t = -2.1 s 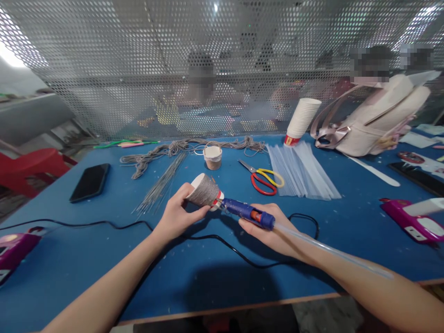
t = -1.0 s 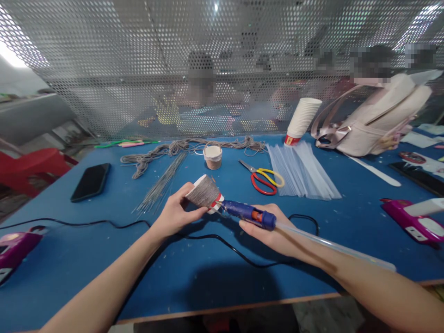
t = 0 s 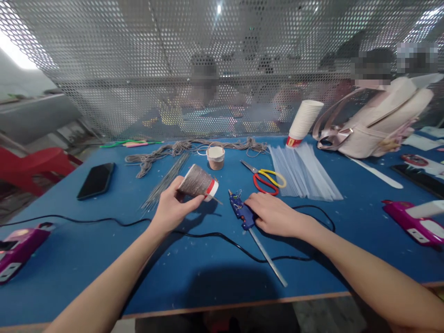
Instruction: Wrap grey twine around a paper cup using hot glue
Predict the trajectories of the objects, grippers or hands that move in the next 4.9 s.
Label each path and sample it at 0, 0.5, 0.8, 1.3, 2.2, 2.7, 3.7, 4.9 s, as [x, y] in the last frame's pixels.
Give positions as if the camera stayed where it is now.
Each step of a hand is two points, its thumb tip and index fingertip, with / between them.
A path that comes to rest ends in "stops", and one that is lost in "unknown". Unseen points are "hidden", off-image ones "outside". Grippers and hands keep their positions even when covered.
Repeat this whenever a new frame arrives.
twine-wrapped paper cup: [199, 182] [203, 186] [206, 189] [207, 192] [206, 194] [207, 195] [210, 196] [207, 185]
blue hot glue gun: [243, 212] [242, 221] stops
left hand: [204, 195]/[195, 191] [210, 200]/[199, 197] [214, 202]/[202, 201] [214, 204]/[207, 200] [215, 205]/[205, 201] [215, 206]/[202, 205] [214, 207]/[204, 205] [211, 200]/[201, 183]
right hand: [260, 215]/[248, 209] [217, 203]/[221, 200] [222, 198]/[223, 203] [221, 196]/[222, 201] [221, 198]/[223, 203] [224, 199]/[225, 205] [227, 200]/[228, 204] [217, 202]/[215, 182]

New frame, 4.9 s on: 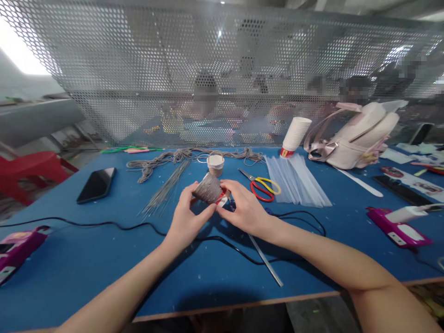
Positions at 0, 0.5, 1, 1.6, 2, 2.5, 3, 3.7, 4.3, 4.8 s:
twine-wrapped paper cup: [210, 190] [207, 191] [212, 195] [209, 193] [185, 177] [191, 180] [200, 185] [207, 190] stops
blue hot glue gun: [241, 220] [241, 220] [241, 220] [241, 220] [241, 220] [241, 218] [249, 200] [246, 214] stops
left hand: [213, 203]/[204, 188] [211, 204]/[201, 197] [215, 210]/[207, 205] [209, 208]/[200, 200] [193, 186]/[180, 184] [198, 191]/[185, 186] [203, 198]/[192, 191] [211, 204]/[198, 201] stops
right hand: [219, 206]/[217, 187] [223, 207]/[220, 192] [228, 199]/[224, 201] [246, 182]/[246, 188] [215, 273]/[223, 272] [246, 228]/[229, 223] [251, 212]/[245, 201] [240, 224]/[249, 229] stops

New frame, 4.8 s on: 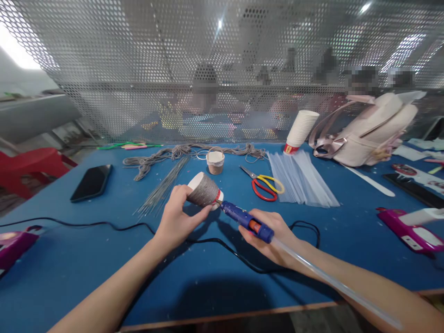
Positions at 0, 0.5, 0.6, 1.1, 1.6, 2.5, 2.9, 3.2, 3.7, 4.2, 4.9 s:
blue hot glue gun: [246, 220] [248, 220] [250, 216] [252, 213] [253, 214] [255, 209] [253, 214] [256, 205] [250, 219] [258, 208] [240, 229]
right hand: [241, 231]/[249, 234] [242, 227]/[255, 234] [243, 225]/[257, 233] [245, 222]/[259, 230] [244, 223]/[259, 230] [245, 220]/[255, 232] [243, 225]/[254, 234] [245, 216]/[257, 229] [241, 229]/[254, 237] [248, 216]/[260, 222] [242, 209]/[235, 206]

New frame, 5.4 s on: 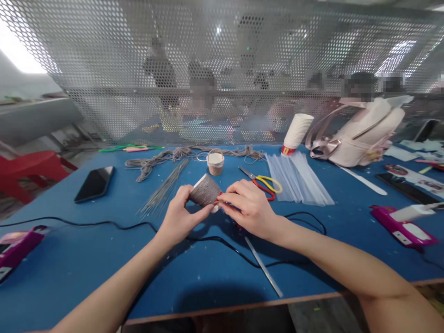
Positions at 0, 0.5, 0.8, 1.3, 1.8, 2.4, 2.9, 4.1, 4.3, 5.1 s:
right hand: [220, 202]/[218, 201] [221, 201]/[222, 206] [223, 201]/[226, 208] [223, 203]/[227, 207] [224, 204]/[228, 208] [223, 202]/[223, 188] [215, 213]/[216, 185] [214, 215]/[214, 185] [219, 213]/[217, 183] [253, 218]/[235, 210]

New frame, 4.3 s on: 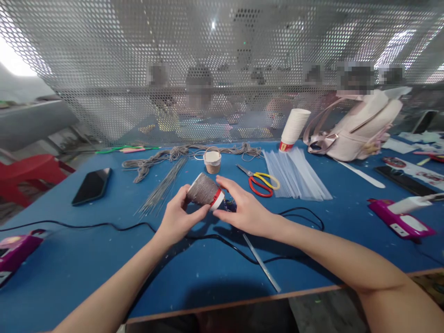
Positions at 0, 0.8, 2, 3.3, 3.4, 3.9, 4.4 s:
twine-wrapped paper cup: [205, 191] [201, 188] [218, 199] [204, 193] stops
blue hot glue gun: [234, 213] [233, 215] [249, 240] [249, 207] [251, 207] [250, 217] [247, 219]
left hand: [208, 205]/[201, 196] [204, 200]/[195, 195] [220, 213]/[210, 210] [209, 199]/[200, 199] [211, 202]/[201, 199] stops
right hand: [216, 211]/[213, 182] [251, 216]/[233, 208] [228, 218]/[229, 223] [252, 214]/[246, 201] [254, 214]/[248, 200] [252, 228]/[248, 221] [243, 228]/[244, 224]

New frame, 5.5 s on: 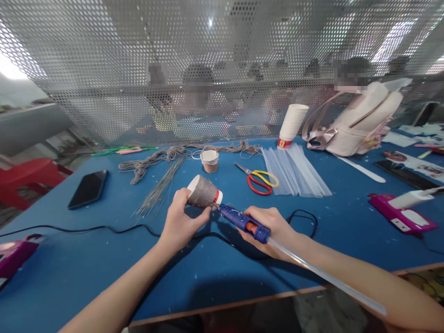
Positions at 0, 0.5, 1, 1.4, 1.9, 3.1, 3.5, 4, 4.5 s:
twine-wrapped paper cup: [204, 191] [204, 192] [202, 191] [194, 187] [200, 190] [202, 193] [205, 194] [205, 194] [202, 198]
blue hot glue gun: [244, 222] [246, 219] [251, 211] [238, 217] [234, 227] stops
left hand: [207, 206]/[198, 203] [207, 206]/[198, 203] [204, 204]/[196, 199] [194, 193]/[189, 193] [199, 202]/[197, 200] [203, 204]/[200, 203] [205, 209]/[199, 207] [208, 209]/[202, 205] [211, 207]/[200, 206]
right hand: [241, 230]/[243, 226] [242, 227]/[245, 225] [247, 219]/[250, 216] [257, 218]/[243, 214] [215, 201]/[215, 201] [215, 201]/[216, 203] [214, 201]/[221, 205] [213, 196]/[226, 202] [214, 205]/[221, 208]

